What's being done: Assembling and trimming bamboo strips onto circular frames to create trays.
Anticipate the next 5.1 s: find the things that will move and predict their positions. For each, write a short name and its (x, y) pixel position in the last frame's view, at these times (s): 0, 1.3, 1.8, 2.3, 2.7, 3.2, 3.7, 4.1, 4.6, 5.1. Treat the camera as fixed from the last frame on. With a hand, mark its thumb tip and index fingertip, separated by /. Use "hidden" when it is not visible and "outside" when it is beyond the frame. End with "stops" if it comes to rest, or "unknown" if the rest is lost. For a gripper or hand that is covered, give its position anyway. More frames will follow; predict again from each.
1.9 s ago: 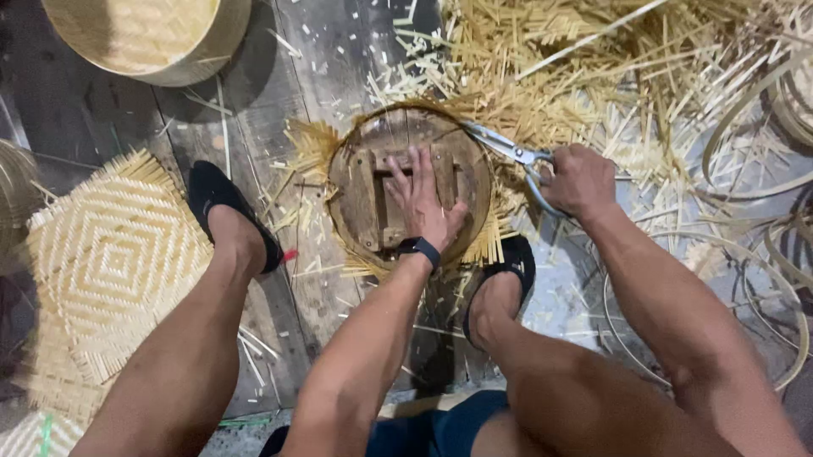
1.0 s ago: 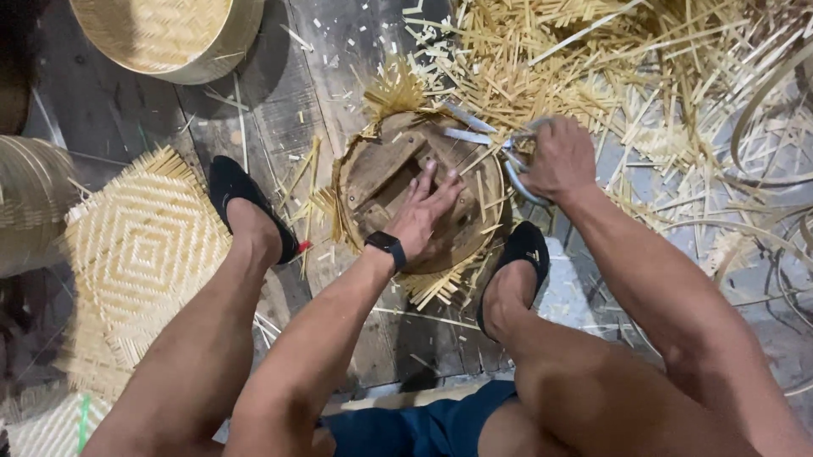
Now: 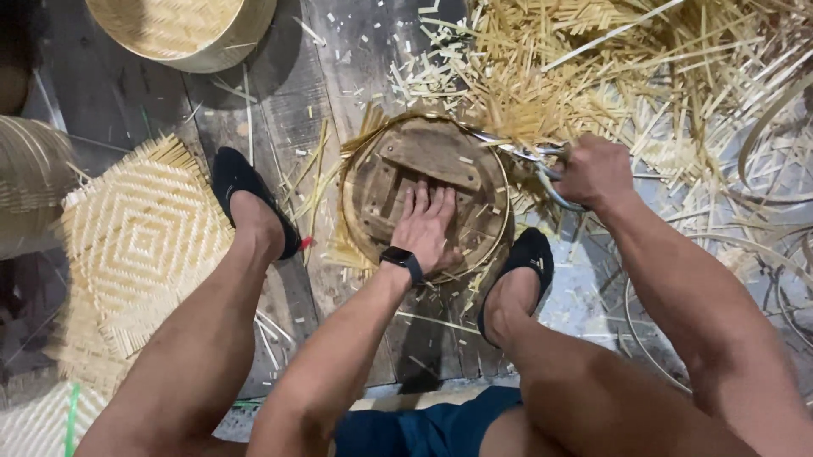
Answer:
large metal scissors: (533, 156) (529, 154) (513, 150) (507, 147) (511, 154) (529, 152) (543, 145) (604, 124) stops
round wooden mold: (424, 197) (421, 195) (429, 203) (423, 200) (425, 197) (425, 196) (427, 196) (432, 200) (443, 191) (442, 194)
left hand: (458, 252)/(445, 185) (467, 227)/(447, 159) (453, 253)/(474, 187) (490, 214)/(431, 173) (483, 240)/(446, 182) (452, 256)/(450, 194) (429, 266)/(455, 213) (454, 136)/(456, 128) (491, 130)/(474, 119) (467, 129)/(465, 115)
right hand: (551, 171)/(569, 162) (532, 175)/(561, 164) (524, 168)/(556, 152) (531, 176)/(548, 146) (518, 172)/(553, 149) (538, 172)/(559, 157) (556, 166)/(574, 161) (553, 182)/(561, 177) (510, 193)/(519, 198) (511, 206)/(517, 208)

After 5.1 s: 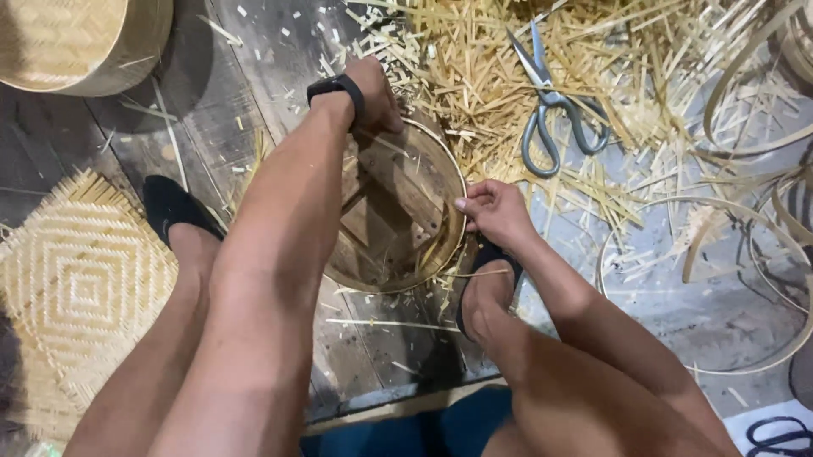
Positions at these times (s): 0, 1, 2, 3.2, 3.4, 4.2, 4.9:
round wooden mold: (379, 203) (377, 194) (373, 177) (467, 216) (436, 199) (330, 181) (330, 181)
round woven bamboo tray: (376, 202) (369, 202) (356, 194) (223, 229) (194, 174) (270, 187) (290, 170)
left hand: (396, 126)/(392, 110) (313, 246)/(318, 252) (337, 243)/(325, 240) (197, 152)/(212, 113) (66, 143)/(112, 158) (176, 153)/(236, 174) (424, 232)/(406, 184)
right hand: (457, 201)/(465, 201) (464, 214)/(468, 208) (459, 202)/(477, 218) (521, 184)/(474, 164) (482, 187)/(448, 182) (414, 234)/(416, 231) (449, 241)/(440, 236)

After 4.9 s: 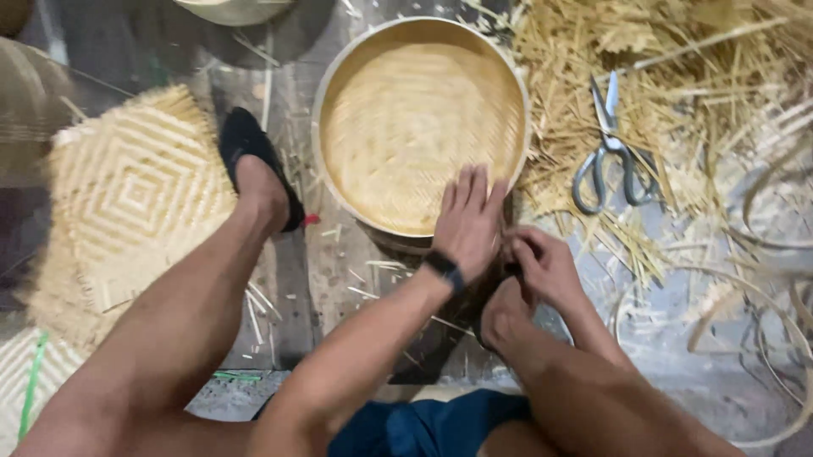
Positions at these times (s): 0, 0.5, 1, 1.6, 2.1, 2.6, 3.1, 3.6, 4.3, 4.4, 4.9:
round woven bamboo tray: (422, 127) outside outside outside outside hidden hidden hidden hidden hidden hidden
diamond-patterned woven bamboo mat: (140, 193) (140, 193) (140, 193) (146, 198) (103, 183) (421, 154) (425, 151) (498, 159) (421, 154) (414, 155) (422, 160)
thin bamboo hoop: (714, 353) (714, 353) (714, 353) (714, 353) (714, 353) (714, 353) (714, 353) (714, 353) (714, 353) (714, 353) outside
left hand: (497, 226)/(496, 178) (303, 17)/(319, 1) outside (239, 208)/(178, 186) (133, 166)/(135, 171) (392, 262)/(416, 244) (347, 173)/(339, 167) (459, 250)/(462, 234) (341, 176)/(330, 165) (333, 178)/(319, 168) (319, 154)/(273, 118)
right hand: (515, 242)/(506, 236) (512, 248)/(506, 241) (517, 254)/(510, 248) (511, 248)/(506, 240) (518, 244)/(513, 236) (554, 164)/(533, 168) (516, 188)/(545, 156) (432, 211)/(433, 164) (507, 193)/(527, 156) (612, 250)/(655, 233) (714, 393)/(703, 382)

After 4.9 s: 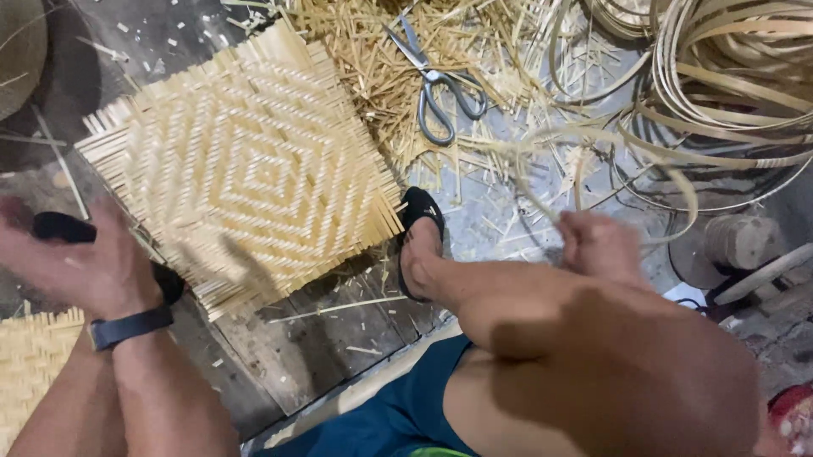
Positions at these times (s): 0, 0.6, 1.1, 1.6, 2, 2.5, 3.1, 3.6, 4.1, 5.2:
diamond-patterned woven bamboo mat: (254, 174) (254, 174) (254, 174) (254, 174) (254, 174) (254, 174) (254, 174) (254, 174) (243, 147) (223, 135)
thin bamboo hoop: (607, 188) (366, 107) (260, 148) (221, 161) (206, 179) (230, 183) (236, 178) (229, 174) (217, 144) (212, 129)
left hand: (112, 214)/(20, 199) (86, 101)/(166, 98) (83, 168)/(123, 202) (98, 212)/(133, 234) (119, 219)/(100, 206) (165, 221)/(148, 215) (179, 209)/(164, 202) (178, 216)/(167, 212) (217, 87)/(215, 86) (208, 61)/(215, 81)
right hand: (563, 230)/(554, 227) outside outside/(392, 51) (363, 63)/(369, 99) (322, 115)/(325, 99) (330, 124)/(330, 112) (334, 125)/(335, 117) (341, 130)/(345, 122) (275, 256)/(243, 222) (280, 56)/(298, 82)

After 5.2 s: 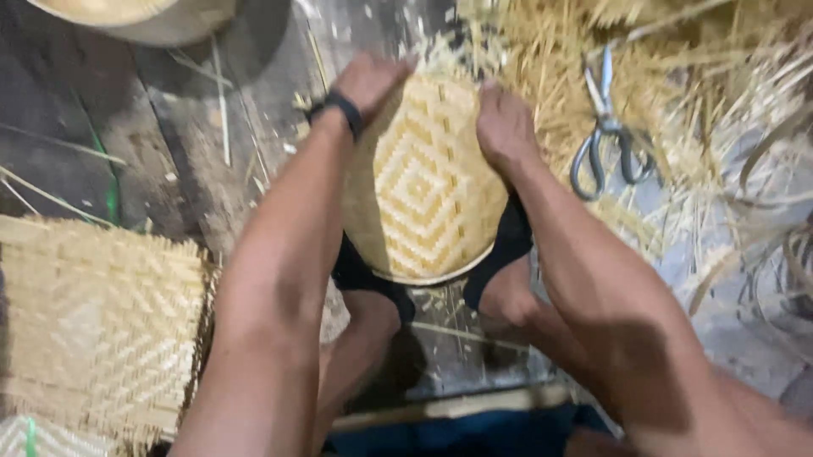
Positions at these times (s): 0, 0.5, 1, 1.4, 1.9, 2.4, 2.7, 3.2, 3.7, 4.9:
large metal scissors: (607, 124) (607, 124) (607, 124) (607, 124) (607, 124) (583, 151) (571, 201) (548, 176) (524, 153) (547, 159)
round wooden mold: hidden hidden hidden hidden (441, 188) (420, 210) (420, 207) (427, 207) (434, 207) (430, 201)
diamond-patterned woven bamboo mat: (426, 182) (427, 189) (427, 189) (436, 222) (485, 220) (458, 250) (461, 249) (474, 242) (488, 242) (483, 227)
thin bamboo hoop: (426, 182) (428, 189) (428, 189) (435, 221) (484, 219) (457, 249) (459, 248) (472, 240) (486, 241) (481, 226)
left hand: (414, 66)/(403, 79) (322, 101)/(327, 128) (293, 132)/(290, 147) (288, 175)/(310, 163) (310, 155)/(320, 147) (466, 171)/(377, 158) (480, 220)/(440, 161) (474, 245)/(470, 173) (459, 259)/(484, 194) (470, 264)/(454, 194)
right hand: (490, 82)/(488, 107) (525, 72)/(534, 92) (582, 142)/(587, 151) (531, 145)/(500, 162) (561, 173)/(539, 178) (569, 203)/(584, 186) (558, 223)/(580, 200) (536, 197)/(562, 178) (541, 176)/(566, 151) (554, 176)/(575, 168)

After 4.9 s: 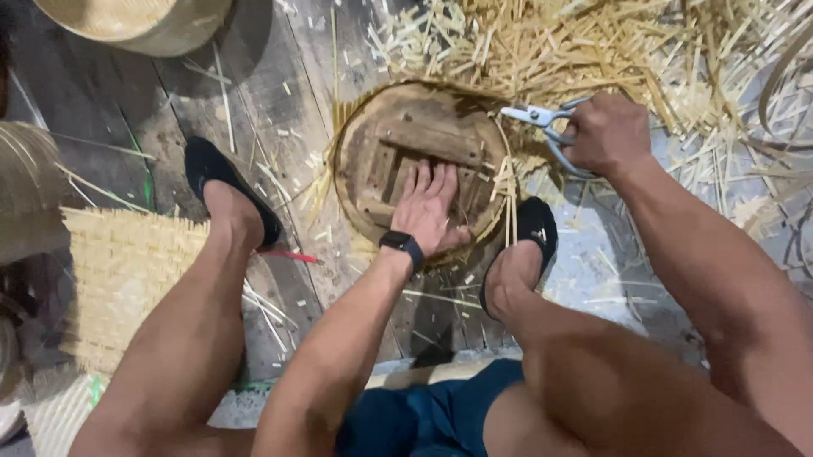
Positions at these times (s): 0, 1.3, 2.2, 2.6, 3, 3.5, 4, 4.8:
large metal scissors: (540, 117) (525, 130) (526, 117) (546, 110) (517, 122) stops
left hand: (468, 231)/(445, 163) (467, 201)/(422, 138) (440, 230)/(442, 154) (457, 188)/(406, 159) (467, 212)/(420, 159) (449, 238)/(433, 173) (425, 253)/(443, 190) (459, 212)/(421, 146)
right hand: (553, 135)/(577, 123) (532, 152)/(562, 141) (544, 134)/(566, 121) (543, 137)/(575, 131) (544, 139)/(559, 126) (542, 138)/(561, 122) (525, 140)/(558, 118) (531, 145)/(552, 128)

